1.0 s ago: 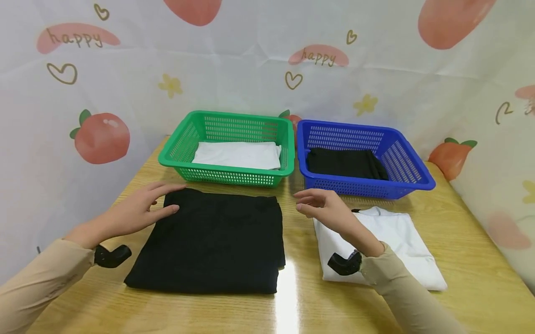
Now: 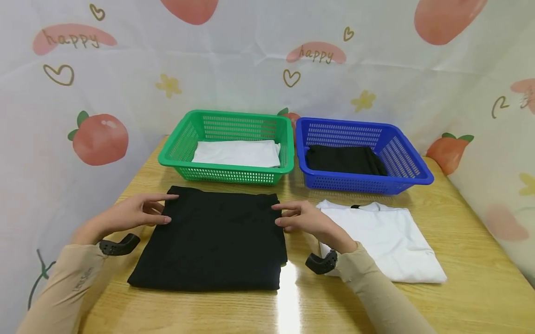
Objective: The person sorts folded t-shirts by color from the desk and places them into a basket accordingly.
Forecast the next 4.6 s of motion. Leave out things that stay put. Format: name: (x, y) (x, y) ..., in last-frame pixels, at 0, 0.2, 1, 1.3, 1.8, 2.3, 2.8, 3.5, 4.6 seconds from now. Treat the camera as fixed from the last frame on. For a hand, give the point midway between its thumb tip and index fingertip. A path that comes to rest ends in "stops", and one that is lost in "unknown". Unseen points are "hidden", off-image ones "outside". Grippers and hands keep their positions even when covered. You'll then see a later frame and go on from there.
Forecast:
folded black t-shirt: (216, 238) (216, 238) (216, 237) (221, 231) (241, 223) (269, 206) (313, 174) (349, 151) (359, 150)
left hand: (169, 209) (171, 213) (172, 210) (174, 204) (185, 194) (206, 178) (252, 148) (297, 117) (319, 122)
right hand: (272, 217) (268, 219) (269, 216) (274, 208) (294, 196) (325, 177) (367, 146) (405, 127) (402, 129)

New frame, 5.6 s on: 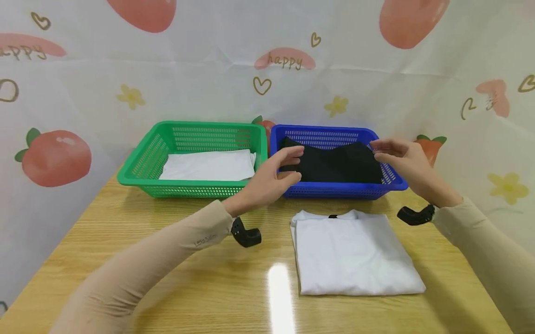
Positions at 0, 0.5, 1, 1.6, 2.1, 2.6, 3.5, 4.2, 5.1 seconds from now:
folded white t-shirt: (352, 252) (352, 252) (352, 252) (352, 252) (352, 252) (352, 256) (328, 247) (266, 206) (195, 146)
left hand: (301, 160) (296, 215) (299, 234) (302, 238) (308, 241) (305, 241) (281, 229) (217, 184) (153, 122)
right hand: (372, 149) (382, 205) (389, 222) (395, 238) (388, 240) (386, 240) (367, 228) (319, 188) (238, 137)

